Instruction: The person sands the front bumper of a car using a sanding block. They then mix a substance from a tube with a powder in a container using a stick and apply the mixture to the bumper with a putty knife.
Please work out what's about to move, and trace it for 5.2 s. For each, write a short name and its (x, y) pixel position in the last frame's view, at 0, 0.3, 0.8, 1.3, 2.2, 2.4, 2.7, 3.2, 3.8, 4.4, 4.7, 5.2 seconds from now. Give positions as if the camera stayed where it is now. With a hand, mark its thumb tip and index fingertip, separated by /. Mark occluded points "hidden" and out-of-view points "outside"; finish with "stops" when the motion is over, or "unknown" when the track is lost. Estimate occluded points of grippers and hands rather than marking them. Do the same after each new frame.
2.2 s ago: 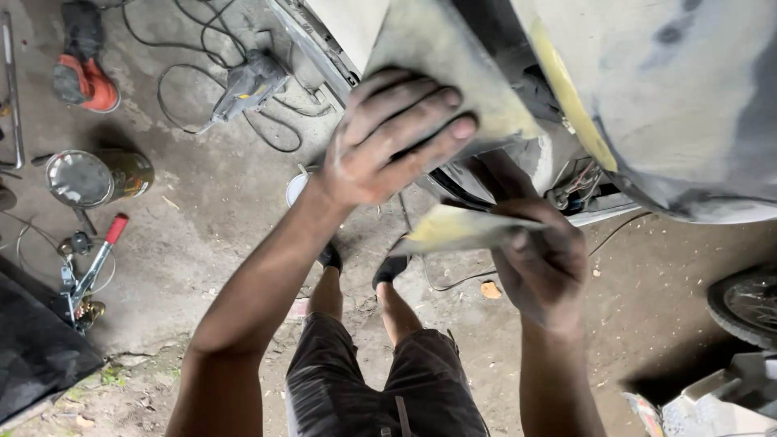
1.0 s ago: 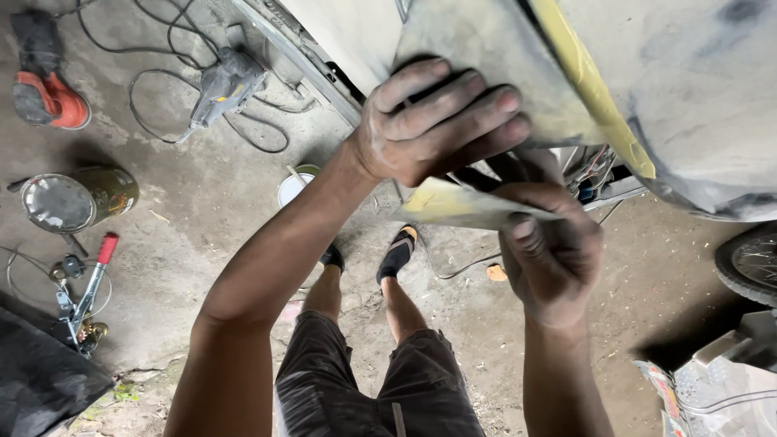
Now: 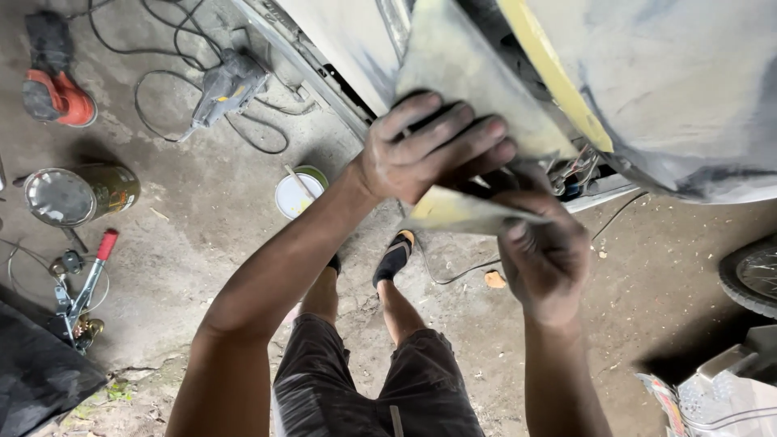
large flat putty spreader: (474, 83) (493, 80) (436, 122) (337, 81) (350, 52) (360, 52) (380, 81) (299, 80) (346, 48) (395, 94) (457, 159) (330, 206)
putty spreader loaded with yellow filler: (464, 212) (481, 200) (480, 259) (492, 229) (533, 230) (547, 227) (565, 226) (580, 232) (572, 236) (612, 246) (642, 253) (521, 221)
left hand: (493, 145)/(514, 145) (501, 147)/(529, 138) (447, 182)/(448, 176) (354, 122)/(324, 83) (406, 64)/(346, 39) (413, 91)/(363, 61) (431, 118)/(389, 93) (305, 103)/(269, 62) (356, 60)/outside (446, 129)/(403, 114) (478, 190)/(460, 186) (307, 222)/(325, 201)
right hand: (519, 223)/(504, 203) (539, 215)/(529, 191) (519, 249)/(505, 222) (547, 252)/(548, 228) (577, 258)/(586, 237) (590, 253)/(596, 236) (608, 249)/(610, 238) (630, 256)/(622, 240) (622, 258)/(611, 235) (665, 265)/(677, 219) (691, 283)/(707, 229) (566, 246)/(581, 227)

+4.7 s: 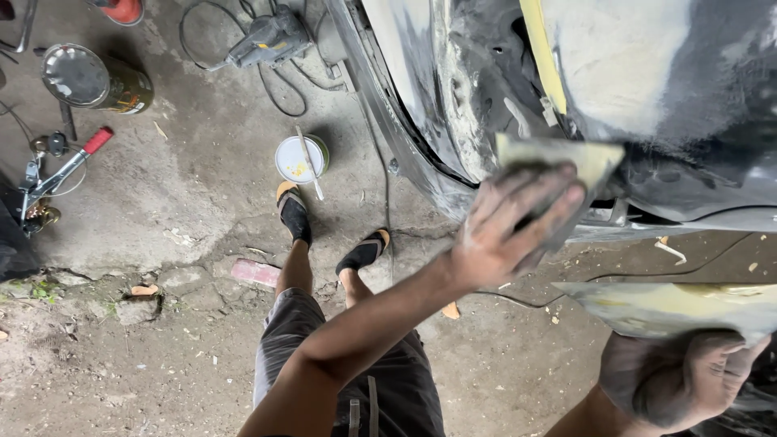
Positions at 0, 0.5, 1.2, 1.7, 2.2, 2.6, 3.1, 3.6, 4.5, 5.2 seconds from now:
large flat putty spreader: (565, 172) (466, 164) (530, 68) (516, 248) (593, 68) (569, 89) (524, 237) (509, 241) (482, 249) (201, 189)
putty spreader loaded with yellow filler: (680, 308) (595, 244) (629, 265) (649, 280) (567, 250) (541, 225) (560, 244) (568, 247) (639, 269) (352, 179)
left hand: (562, 208)/(569, 191) (442, 170)/(460, 160) (493, 53)/(509, 41) (518, 266)/(551, 244) (558, 165)/(617, 137) (530, 169)/(582, 156) (484, 270)/(504, 255) outside (448, 279)/(464, 257) (205, 221)/(194, 175)
right hand: (718, 343)/(743, 304) (628, 276)/(652, 261) (670, 292)/(666, 282) (681, 311)/(682, 305) (629, 268)/(624, 239) (591, 243)/(587, 224) (584, 275)/(586, 262) (597, 273)/(607, 261) (691, 321)/(692, 305) (397, 228)/(407, 172)

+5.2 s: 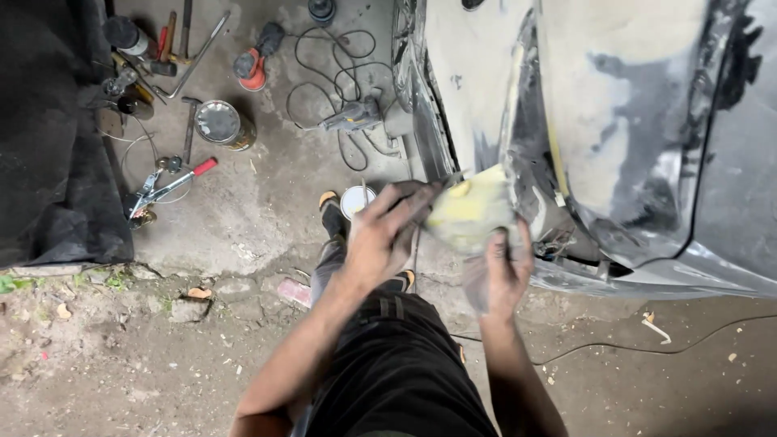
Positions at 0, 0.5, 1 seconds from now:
large flat putty spreader: (427, 200) (405, 104) (349, 68)
putty spreader loaded with yellow filler: (471, 210) (440, 144) (433, 87)
left hand: (422, 214)/(429, 194) (385, 127)/(404, 100) (331, 74)/(332, 54)
right hand: (493, 237)/(501, 211) (443, 161)/(451, 141) (448, 102)/(454, 79)

